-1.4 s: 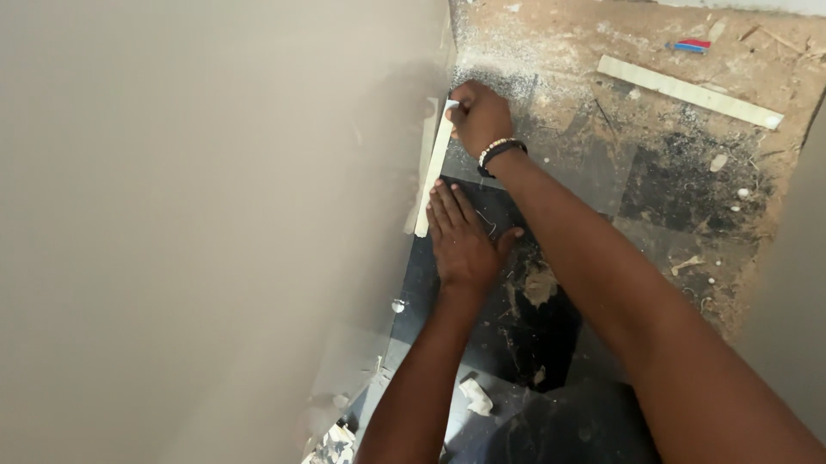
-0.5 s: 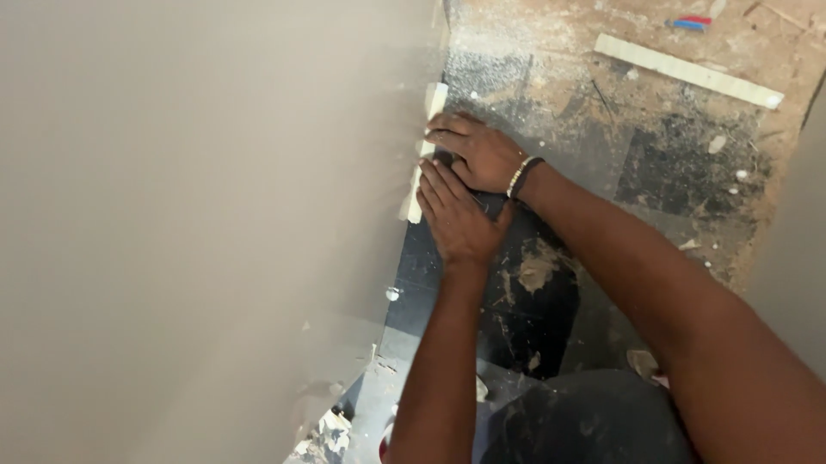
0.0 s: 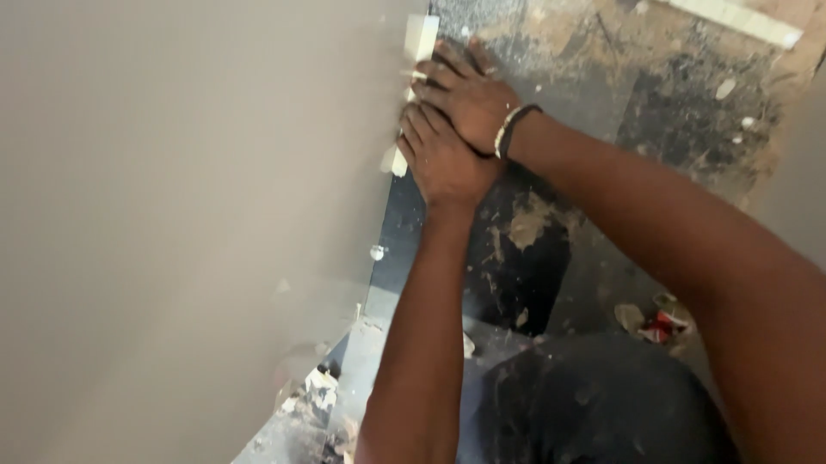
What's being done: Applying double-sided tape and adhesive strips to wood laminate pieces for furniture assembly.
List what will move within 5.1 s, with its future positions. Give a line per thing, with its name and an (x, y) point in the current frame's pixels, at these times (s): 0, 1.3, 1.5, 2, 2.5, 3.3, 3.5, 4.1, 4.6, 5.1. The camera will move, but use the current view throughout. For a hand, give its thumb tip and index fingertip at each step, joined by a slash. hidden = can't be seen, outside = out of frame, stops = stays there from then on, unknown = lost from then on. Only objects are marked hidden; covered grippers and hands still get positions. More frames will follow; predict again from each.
cream laminate strip: (414, 95) (423, 101) (427, 99) (421, 100) (422, 88) (422, 103) (428, 106) (437, 119) stops
left hand: (503, 146)/(420, 101) (498, 194)/(418, 139) (494, 201)/(423, 143) (493, 196)/(411, 150) (483, 174)/(412, 142) (488, 207)/(416, 154) (475, 214)/(412, 164) (465, 283)/(427, 244) (408, 373)/(394, 336) (426, 375)/(415, 337)
right hand: (431, 114)/(413, 85) (441, 105)/(436, 57) (444, 107)/(437, 54) (445, 96)/(437, 49) (437, 96)/(430, 39) (432, 102)/(429, 50) (442, 110)/(438, 51) (452, 116)/(447, 60) outside/(472, 25) outside/(477, 1)

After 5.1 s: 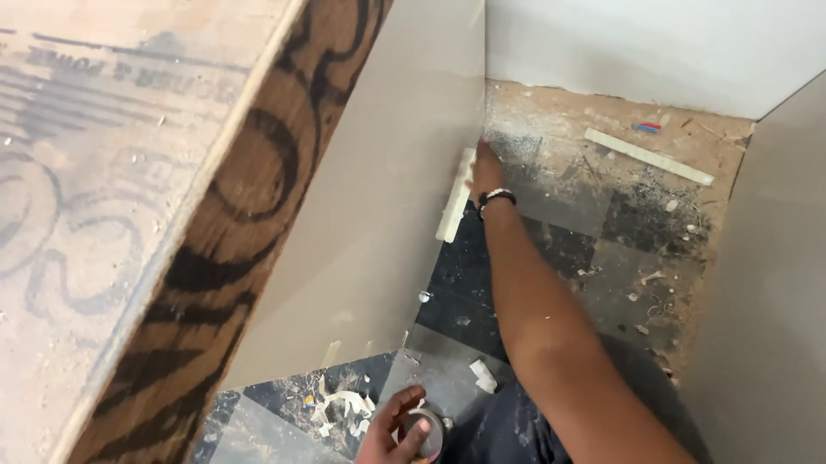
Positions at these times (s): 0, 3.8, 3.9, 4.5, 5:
right hand: (486, 137)/(482, 144) outside outside (356, 232)/(367, 194) (368, 208)/(378, 167)

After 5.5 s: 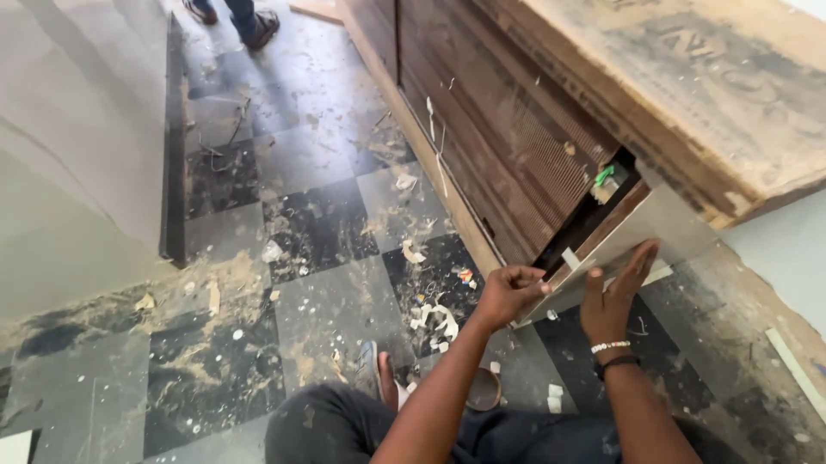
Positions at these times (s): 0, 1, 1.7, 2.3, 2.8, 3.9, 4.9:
small glue bottle with yellow label: hidden hidden hidden hidden hidden (480, 291) (495, 308)
left hand: (544, 288)/(539, 278) (504, 346)/(492, 335) (367, 419)/(364, 409) (363, 376)/(361, 369) (324, 314)/(323, 310) (500, 310)/(493, 304) (523, 325)/(515, 316)
right hand: (594, 271)/(653, 242) (493, 344)/(490, 341) (375, 337)/(368, 324) (538, 316)/(544, 304) (490, 313)/(520, 303) (620, 297)/(605, 292) (593, 298)/(586, 290)

